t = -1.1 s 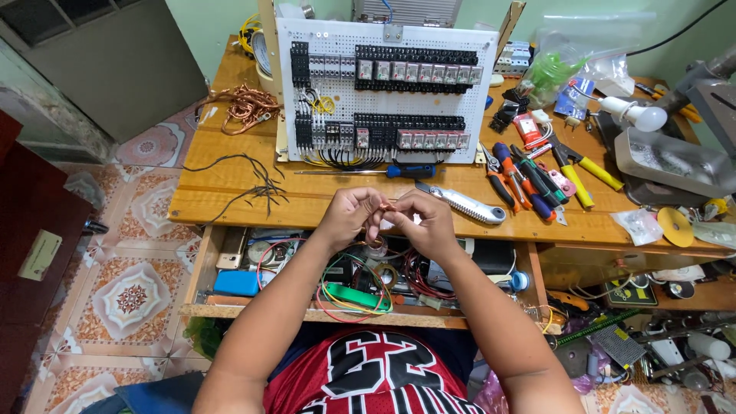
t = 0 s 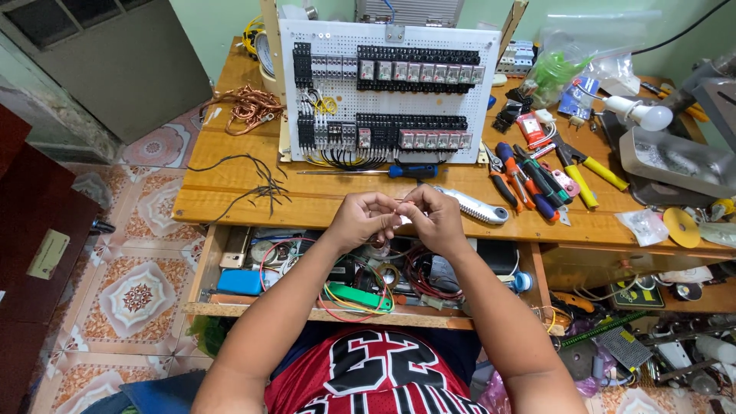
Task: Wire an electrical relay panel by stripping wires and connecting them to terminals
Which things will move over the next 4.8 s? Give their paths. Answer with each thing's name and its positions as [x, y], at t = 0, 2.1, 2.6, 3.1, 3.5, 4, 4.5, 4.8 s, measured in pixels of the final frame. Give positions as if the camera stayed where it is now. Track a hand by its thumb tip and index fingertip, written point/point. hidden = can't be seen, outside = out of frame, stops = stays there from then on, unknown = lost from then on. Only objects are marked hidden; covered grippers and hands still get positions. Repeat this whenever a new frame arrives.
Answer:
long red wire: [278, 244] [278, 244] [278, 244] [325, 252] [283, 246] [167, 287] [311, 346] [309, 335]
small coil of bare copper wire: [397, 208] [259, 126] [254, 131] stops
yellow and green wire bundle: [354, 285] [354, 285] [354, 285] [393, 266] [419, 259] [414, 267] [374, 281] [395, 277]
left hand: [400, 220]/[399, 207] [258, 124]/[247, 130] [277, 276]/[276, 243] [279, 268]/[280, 251] [253, 234]/[248, 244] [255, 275]/[263, 270] [328, 352]/[332, 343] [280, 333]/[280, 327]
right hand: [398, 204]/[405, 204] [457, 252]/[458, 255] [380, 309]/[370, 292] [438, 279]/[431, 275] [468, 265]/[465, 261] [449, 268]/[445, 260] [384, 353]/[382, 337] [422, 338]/[420, 326]

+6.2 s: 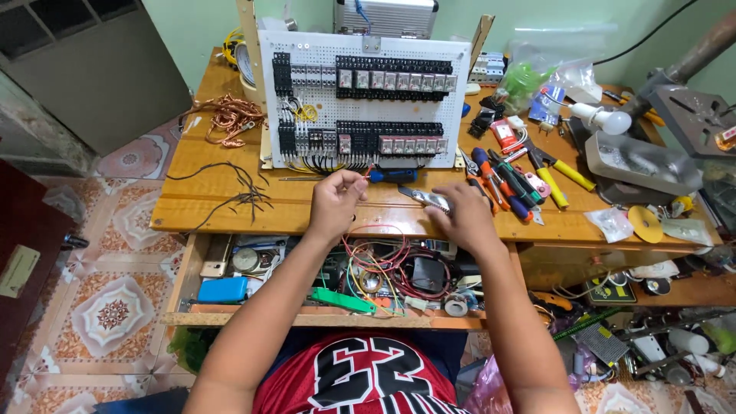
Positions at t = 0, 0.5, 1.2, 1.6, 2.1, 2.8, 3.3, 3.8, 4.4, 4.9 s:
silver utility knife: [437, 202] [433, 200] [393, 201] [398, 205] [378, 202] [389, 209] [380, 208] [391, 209] stops
long red wire: [359, 228] [361, 231] [371, 245] [377, 246] [381, 258] [373, 252] [367, 264] [371, 255] [373, 258] [378, 258]
left hand: [365, 181]/[366, 182] [363, 184]/[367, 181] [372, 193]/[377, 191] [363, 195]/[367, 193] [374, 191]/[364, 193] [360, 197]/[365, 198] [361, 200]/[365, 197] [371, 197]/[370, 195] [372, 198]/[370, 203] [378, 199]/[377, 200]
right hand: [428, 209]/[434, 190] [433, 209]/[430, 189] [389, 200]/[381, 183] [391, 206]/[383, 188] [380, 208]/[373, 183] [384, 213]/[379, 192] [376, 215]/[370, 195] [383, 212]/[379, 193] [383, 211]/[380, 190] [390, 208]/[386, 188]

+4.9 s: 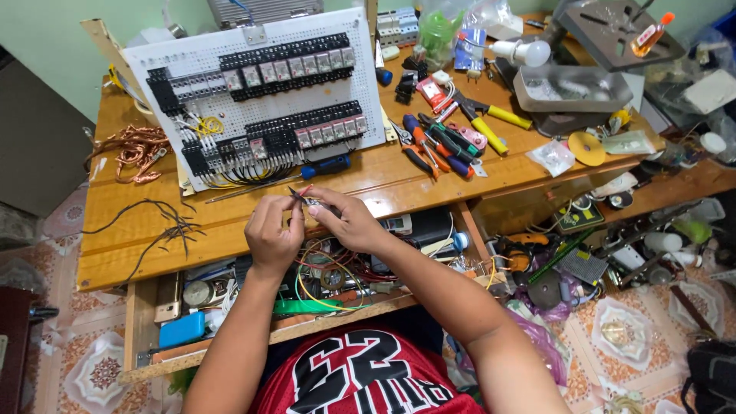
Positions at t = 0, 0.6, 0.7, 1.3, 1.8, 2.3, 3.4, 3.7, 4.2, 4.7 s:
silver utility knife: [317, 205] [310, 207] [310, 206] [306, 215] [302, 217] [306, 218] [306, 212] [311, 213] [314, 210] [337, 195]
long red wire: [314, 260] [306, 254] [306, 254] [298, 263] [296, 264] [288, 262] [304, 260] [306, 260] [299, 204] [277, 252]
left hand: [297, 200]/[294, 202] [291, 202]/[290, 197] [291, 203]/[290, 198] [285, 209]/[289, 215] [283, 210]/[294, 217] [281, 203]/[296, 222] [285, 205]/[294, 207] [284, 206]/[298, 211] [288, 207]/[298, 214] [248, 195]/[260, 201]
right hand: [309, 207]/[300, 187] [305, 215]/[294, 192] [306, 215]/[294, 193] [302, 222]/[286, 198] [300, 224]/[282, 203] [305, 226]/[291, 207] [303, 221]/[288, 196] [306, 222]/[292, 197] [313, 218]/[299, 198] [329, 206]/[324, 189]

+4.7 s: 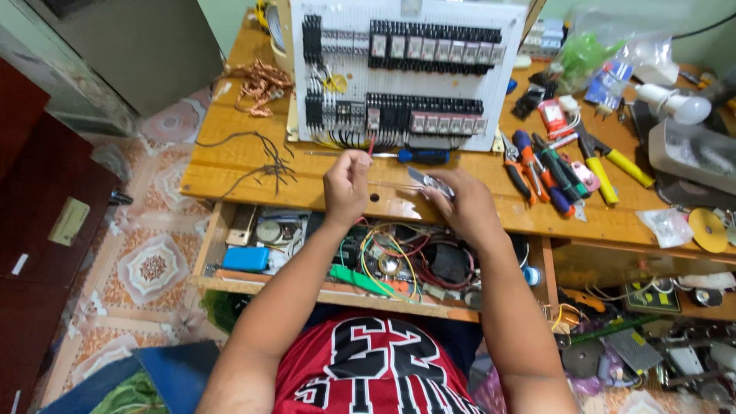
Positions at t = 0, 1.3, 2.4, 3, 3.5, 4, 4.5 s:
silver utility knife: [436, 185] [462, 189] stops
long red wire: [366, 219] [388, 272] [379, 251] [384, 288] [386, 281] [335, 231] [243, 300]
left hand: [360, 156]/[367, 165] [407, 299]/[385, 283] [377, 249]/[371, 249] [389, 312]/[376, 288] [405, 290]/[361, 281] [268, 233]/[273, 239] [163, 294]/[168, 287]
right hand: [426, 192]/[427, 175] [398, 272]/[421, 297] [388, 250]/[391, 253] [383, 289]/[404, 301] [396, 285]/[410, 308] [398, 231]/[399, 238] [193, 141]/[213, 138]

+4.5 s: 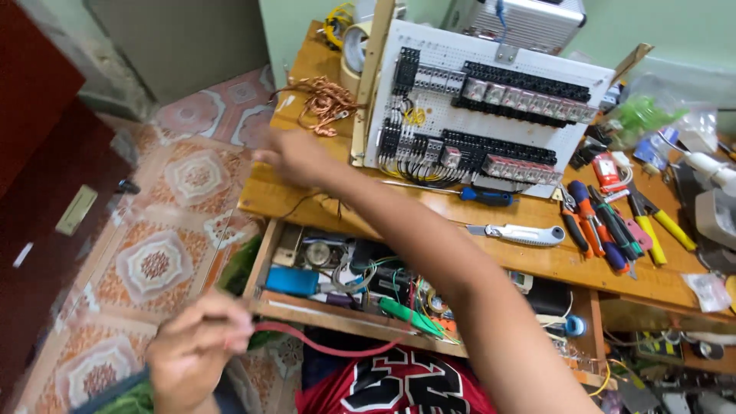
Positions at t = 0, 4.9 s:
long red wire: [328, 348] [433, 278]
left hand: [244, 336]/[250, 329] [179, 283]/[177, 285]
right hand: [255, 156]/[272, 153] [708, 284]/[703, 277]

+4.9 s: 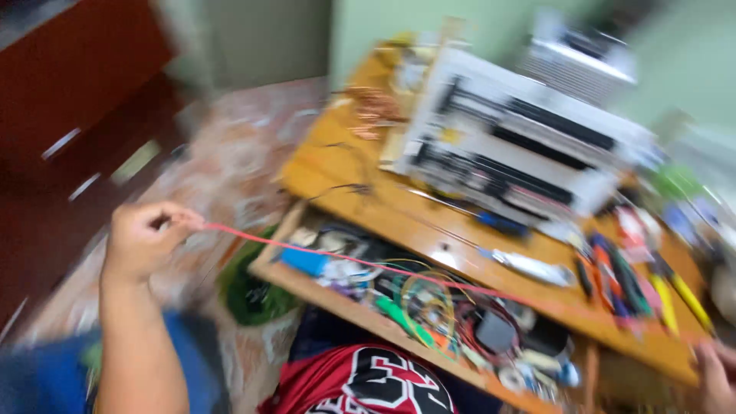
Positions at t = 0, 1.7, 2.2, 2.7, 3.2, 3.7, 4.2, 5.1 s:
silver utility knife: [529, 267] [529, 267] [529, 267] [529, 267] [529, 267] [517, 271] [548, 283] [482, 236]
long red wire: [425, 278] [588, 302] [622, 307] [621, 294] [539, 263] [512, 248] [522, 263] [569, 296]
left hand: [203, 222]/[201, 224] [437, 211]/[435, 213] [431, 202]/[429, 205] [440, 218]/[438, 217] [444, 224]/[440, 223] [440, 217]/[437, 217] [439, 218]/[434, 220] [449, 227]/[445, 227]
right hand: [709, 356]/[705, 348] outside unknown

